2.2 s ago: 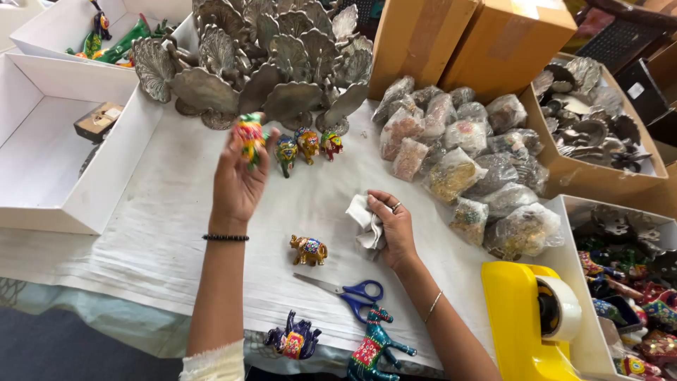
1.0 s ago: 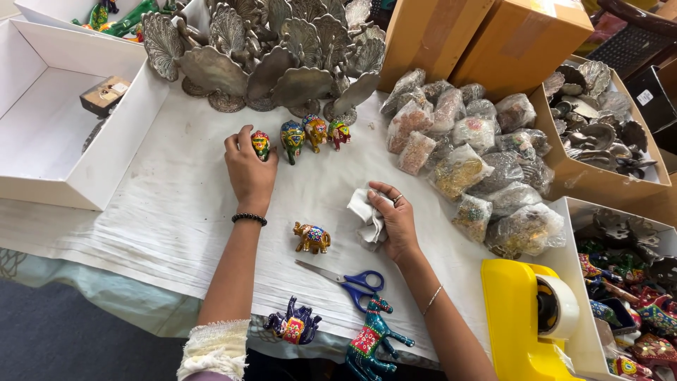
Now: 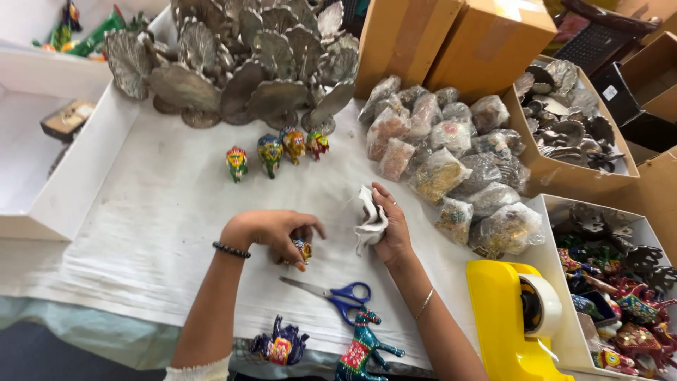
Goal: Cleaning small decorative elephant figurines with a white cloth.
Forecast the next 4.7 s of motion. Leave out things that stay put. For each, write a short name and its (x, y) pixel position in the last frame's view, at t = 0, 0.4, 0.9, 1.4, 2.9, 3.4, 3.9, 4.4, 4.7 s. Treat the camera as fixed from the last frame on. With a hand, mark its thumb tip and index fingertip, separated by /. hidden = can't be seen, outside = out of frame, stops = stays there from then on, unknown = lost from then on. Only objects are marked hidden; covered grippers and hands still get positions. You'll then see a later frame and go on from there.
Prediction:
golden elephant figurine with blue saddle: (299, 250) (333, 190) (342, 210) (337, 207) (346, 198) (344, 201) (345, 202) (347, 202) (331, 228)
white cloth: (370, 217) (380, 193) (350, 174) (374, 198) (366, 205) (365, 206) (331, 209) (354, 197) (344, 199)
left hand: (298, 268)/(321, 242) (323, 176)/(341, 173) (332, 196)/(351, 199) (332, 181)/(346, 179) (345, 201)/(354, 193) (344, 204)/(349, 192) (329, 192)/(338, 198) (332, 187)/(342, 199) (345, 199)/(357, 195)
right hand: (378, 193)/(374, 183) (429, 189)/(407, 167) (326, 211)/(339, 171) (399, 188)/(399, 158) (351, 204)/(359, 187) (349, 209)/(356, 194) (326, 224)/(335, 186) (340, 210)/(349, 187) (358, 199)/(353, 190)

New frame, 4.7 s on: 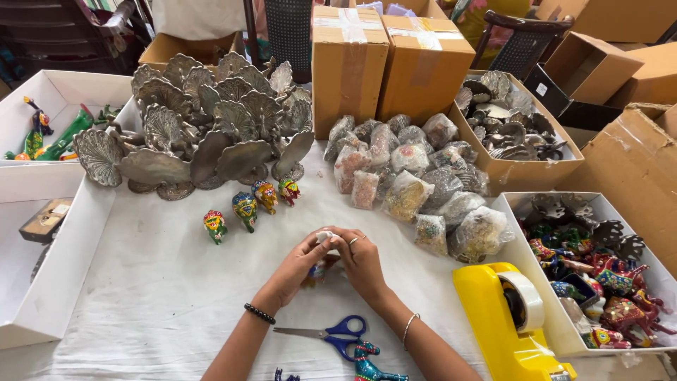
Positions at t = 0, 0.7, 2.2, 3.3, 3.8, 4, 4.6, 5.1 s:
golden elephant figurine with blue saddle: (316, 270) (318, 256) (320, 262) (321, 269) (322, 270) (320, 269) hidden hidden
white cloth: (324, 239) (348, 237) (318, 228) (319, 241) (318, 242) (318, 242) (312, 245) (305, 246)
left hand: (324, 240)/(336, 232) (340, 267)/(327, 245) (294, 228)/(330, 231) (308, 230)/(334, 236) (308, 230)/(335, 238) (309, 230)/(334, 234) (300, 227)/(329, 229) (284, 229)/(324, 224)
right hand: (336, 237)/(330, 229) (336, 255)/(340, 228) (322, 255)/(316, 225) (322, 252)/(318, 228) (322, 251)/(317, 230) (322, 252)/(318, 230) (314, 260)/(311, 233) (310, 265)/(304, 236)

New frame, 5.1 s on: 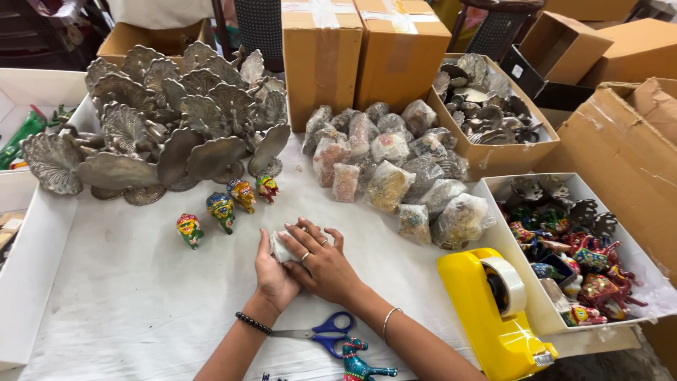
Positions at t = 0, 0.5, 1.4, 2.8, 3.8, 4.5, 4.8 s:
white cloth: (284, 246) (294, 232) (287, 247) (285, 251) (309, 239) (295, 244) (315, 230)
left hand: (260, 229)/(303, 221) (264, 229)/(299, 227) (257, 225)/(297, 219) (266, 228)/(313, 229) (278, 233)/(316, 225) (287, 234)/(307, 230) (299, 236)/(317, 237)
right hand: (290, 265)/(281, 235) (296, 252)/(294, 221) (297, 260)/(283, 237) (296, 262)/(287, 231) (307, 253)/(303, 224) (296, 274)/(293, 232) (312, 253)/(310, 216)

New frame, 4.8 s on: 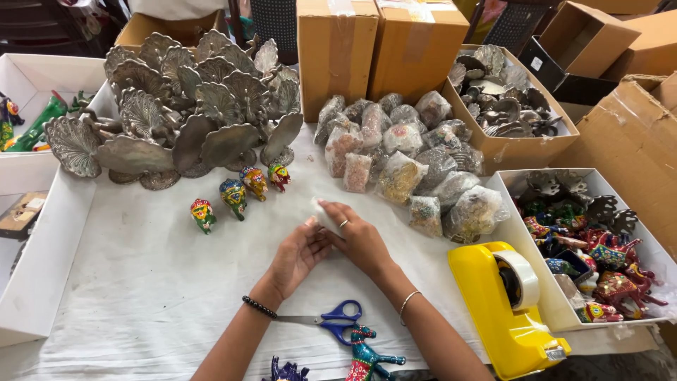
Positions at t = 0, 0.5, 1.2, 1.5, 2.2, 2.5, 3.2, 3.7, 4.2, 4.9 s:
golden elephant figurine with blue saddle: hidden (323, 241) (319, 233) (317, 229) (339, 232) (344, 239) (335, 230) (329, 222) (318, 222) (324, 233)
white cloth: (325, 216) (335, 243) (334, 237) (342, 224) (349, 232) (354, 239) (315, 229) (337, 245) (333, 228) (344, 233)
left hand: (309, 222)/(327, 224) (320, 227)/(337, 226) (319, 228)/(335, 238) (300, 217)/(316, 218) (336, 239)/(332, 219) (333, 249)/(341, 226) (305, 223)/(309, 245) (322, 227)/(316, 216) (307, 219)/(324, 224) (313, 220)/(333, 237)
right hand: (321, 239)/(319, 203) (333, 218)/(329, 227) (327, 229)/(339, 240) (336, 224)/(342, 225) (352, 205)/(340, 216) (346, 208)/(334, 226) (313, 253)/(313, 212) (325, 232)/(327, 221) (328, 225)/(339, 195) (337, 224)/(344, 223)

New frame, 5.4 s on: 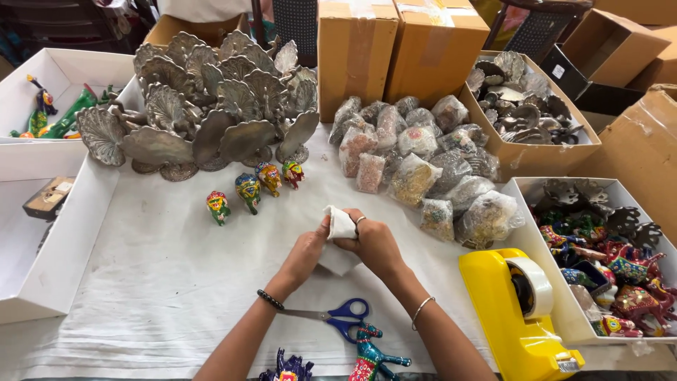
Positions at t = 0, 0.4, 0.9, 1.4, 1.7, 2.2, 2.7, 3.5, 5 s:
golden elephant figurine with blue saddle: (333, 230) (332, 229) hidden hidden hidden (336, 233) (331, 240) (322, 221) hidden
white cloth: (340, 235) (339, 237) (337, 250) (339, 246) (315, 236) (362, 213) (348, 230) (349, 199) (326, 241)
left hand: (326, 222)/(326, 250) (338, 227)/(341, 237) (333, 226)/(342, 222) (332, 224)/(339, 220) (315, 214)/(336, 216) (330, 223)/(342, 233) (327, 224)/(335, 232) (329, 227)/(326, 212) (327, 230)/(333, 233)
right hand: (336, 238)/(343, 211) (343, 224)/(333, 214) (359, 373)/outside unknown

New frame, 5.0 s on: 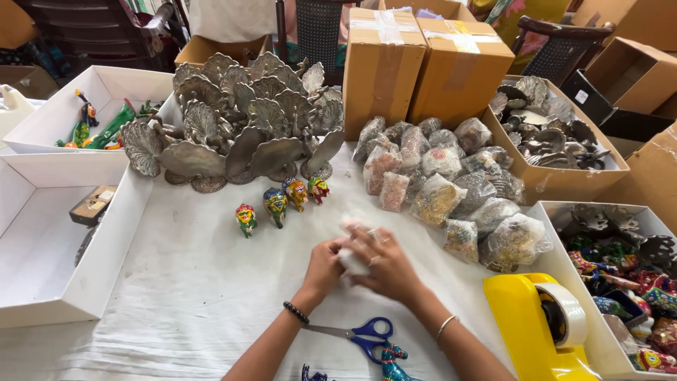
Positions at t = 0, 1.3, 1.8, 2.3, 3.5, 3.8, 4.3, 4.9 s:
white cloth: (352, 254) (361, 241) (372, 248) (371, 226) (372, 249) (375, 235) (369, 254) (361, 251)
left hand: (351, 244)/(356, 247) (345, 231)/(348, 255) (357, 240)/(352, 229) (346, 236)/(352, 228) (365, 254)/(351, 224) (349, 228)/(339, 234) (346, 228)/(342, 228) (343, 230)/(343, 220)
right hand: (354, 268)/(355, 232) (356, 266)/(350, 236) (362, 245)/(364, 243) (356, 259)/(352, 227) (364, 264)/(366, 234) (366, 234)/(366, 223) (364, 246)/(365, 213) (361, 264)/(355, 219)

